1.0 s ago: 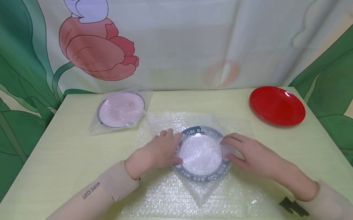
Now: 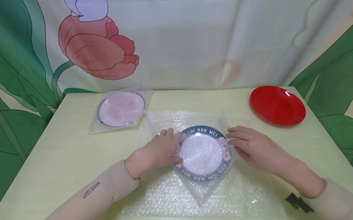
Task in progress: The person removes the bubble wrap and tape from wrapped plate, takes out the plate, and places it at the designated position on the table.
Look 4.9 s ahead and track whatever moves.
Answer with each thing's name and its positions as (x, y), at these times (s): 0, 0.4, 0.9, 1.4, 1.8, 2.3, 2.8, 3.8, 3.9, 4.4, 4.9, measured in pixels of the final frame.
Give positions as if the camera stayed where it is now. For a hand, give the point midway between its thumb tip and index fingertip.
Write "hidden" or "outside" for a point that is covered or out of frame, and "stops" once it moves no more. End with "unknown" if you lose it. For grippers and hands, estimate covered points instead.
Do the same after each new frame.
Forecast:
left hand: (178, 146) (177, 146) (177, 146) (177, 146) (179, 144) (184, 142) (185, 135) (166, 144) (163, 146) (153, 154) (149, 155)
right hand: (222, 143) (226, 143) (222, 146) (218, 146) (214, 147) stops

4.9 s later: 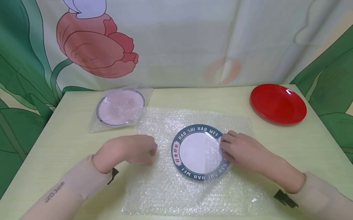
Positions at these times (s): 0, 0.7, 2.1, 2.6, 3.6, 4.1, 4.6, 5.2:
left hand: (149, 154) (163, 147) (160, 149) (162, 148) stops
right hand: (214, 148) (213, 146) (217, 135) (226, 142) (238, 171) (236, 173) (235, 173) (233, 171)

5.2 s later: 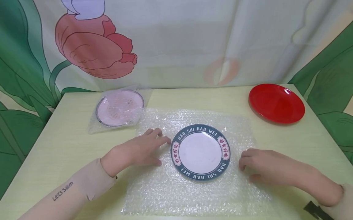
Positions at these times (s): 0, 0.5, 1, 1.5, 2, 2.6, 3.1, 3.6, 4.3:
white plate with teal lettered rim: (200, 152) (200, 152) (200, 152) (200, 152) (201, 155) (210, 151) (224, 133) (245, 111) (265, 104)
right hand: (233, 170) (222, 151) (213, 136) (211, 133) (212, 134) (221, 132) (237, 123) (255, 112) (270, 110)

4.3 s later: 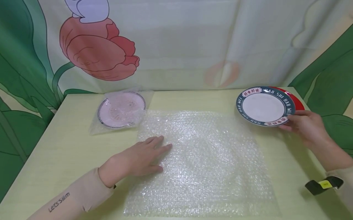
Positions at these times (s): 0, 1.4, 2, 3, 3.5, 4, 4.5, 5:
white plate with teal lettered rim: (265, 106) (282, 107) (280, 106) (278, 105) stops
right hand: (270, 112) (286, 115) (286, 112) (282, 114) (274, 113) (237, 132) (216, 152) (215, 157)

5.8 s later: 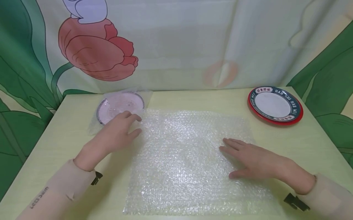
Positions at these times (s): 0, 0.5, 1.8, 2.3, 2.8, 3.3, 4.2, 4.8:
bubble-wrapped pink plate with thin dark rim: (120, 109) (120, 109) (121, 110) (121, 110) (119, 109) (114, 108) (113, 106) (108, 109)
left hand: (141, 123) (120, 111) (102, 126) (104, 124) (98, 116) (92, 115) (98, 112) (91, 115)

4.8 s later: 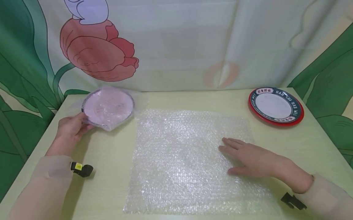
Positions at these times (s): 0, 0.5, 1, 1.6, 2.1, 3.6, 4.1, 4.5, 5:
bubble-wrapped pink plate with thin dark rim: (109, 108) (100, 106) (106, 103) (133, 110) (155, 122) (185, 142) (185, 142) (185, 143) (188, 146)
left hand: (92, 114) (84, 117) (91, 114) (109, 117) (129, 125) (162, 162) (154, 140) (159, 133) (160, 142)

